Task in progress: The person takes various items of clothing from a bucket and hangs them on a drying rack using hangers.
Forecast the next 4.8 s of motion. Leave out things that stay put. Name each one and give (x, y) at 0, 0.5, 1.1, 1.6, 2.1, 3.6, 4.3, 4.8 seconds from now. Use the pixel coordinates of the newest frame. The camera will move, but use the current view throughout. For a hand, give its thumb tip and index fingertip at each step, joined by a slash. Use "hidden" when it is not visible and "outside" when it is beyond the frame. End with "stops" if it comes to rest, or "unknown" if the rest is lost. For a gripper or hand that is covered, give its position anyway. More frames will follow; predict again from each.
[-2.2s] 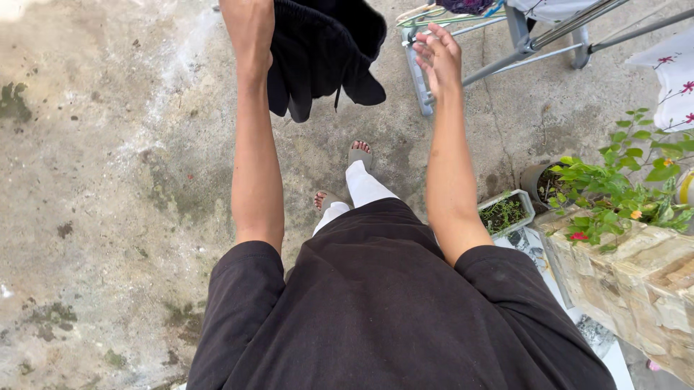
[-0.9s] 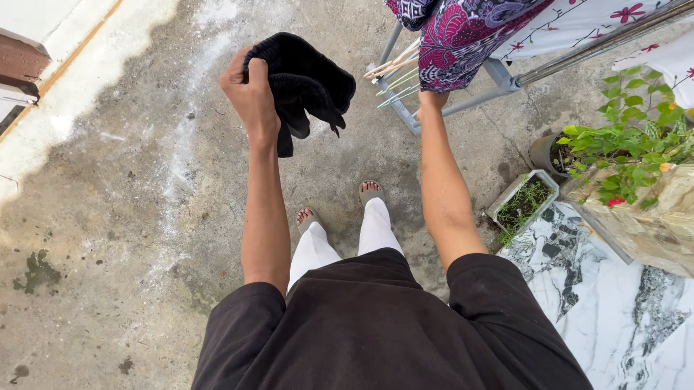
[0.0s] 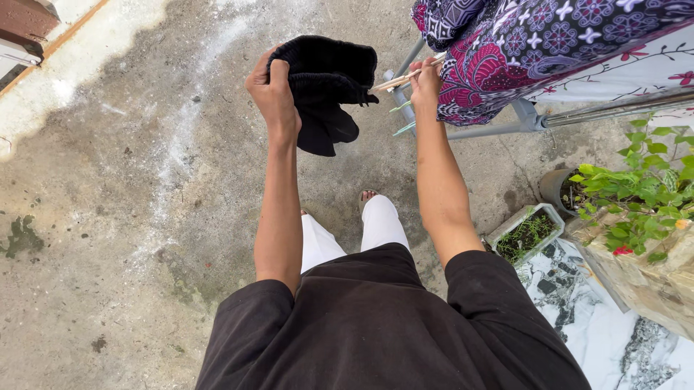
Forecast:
black drawstring shorts: (323, 89) (285, 115) (268, 238) (332, 284) (393, 328) outside (500, 381) (612, 353)
cream plastic hanger: (406, 77) (361, 127) (397, 274) (406, 356) outside outside outside (684, 344)
left hand: (282, 61)/(290, 45) (240, 81)/(243, 59) (225, 187)/(236, 166) unknown
right hand: (428, 54)/(431, 52) (368, 116)/(366, 115) (438, 249)/(432, 214) (428, 342)/(424, 329) (434, 386)/(425, 368) outside outside outside

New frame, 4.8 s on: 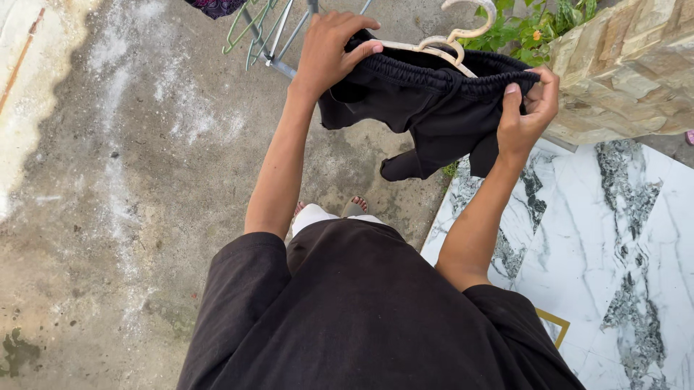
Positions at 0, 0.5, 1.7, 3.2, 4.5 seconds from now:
black drawstring shorts: (428, 108) (317, 83) outside outside outside
cream plastic hanger: (434, 49) (309, 28) hidden outside hidden
left hand: (383, 49)/(375, 26) (253, 29)/(241, 25) outside outside outside
right hand: (513, 84)/(529, 72) (374, 81)/(372, 60) outside outside outside

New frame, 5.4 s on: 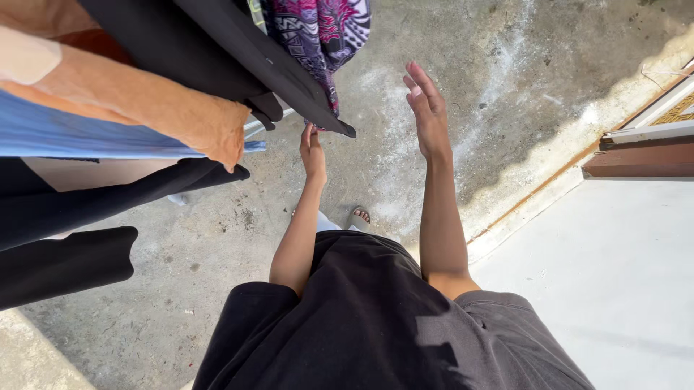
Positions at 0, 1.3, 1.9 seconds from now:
left hand: (315, 136)/(313, 125) (321, 11)/(312, 15) (314, 13)/(306, 20)
right hand: (410, 89)/(410, 68) outside outside

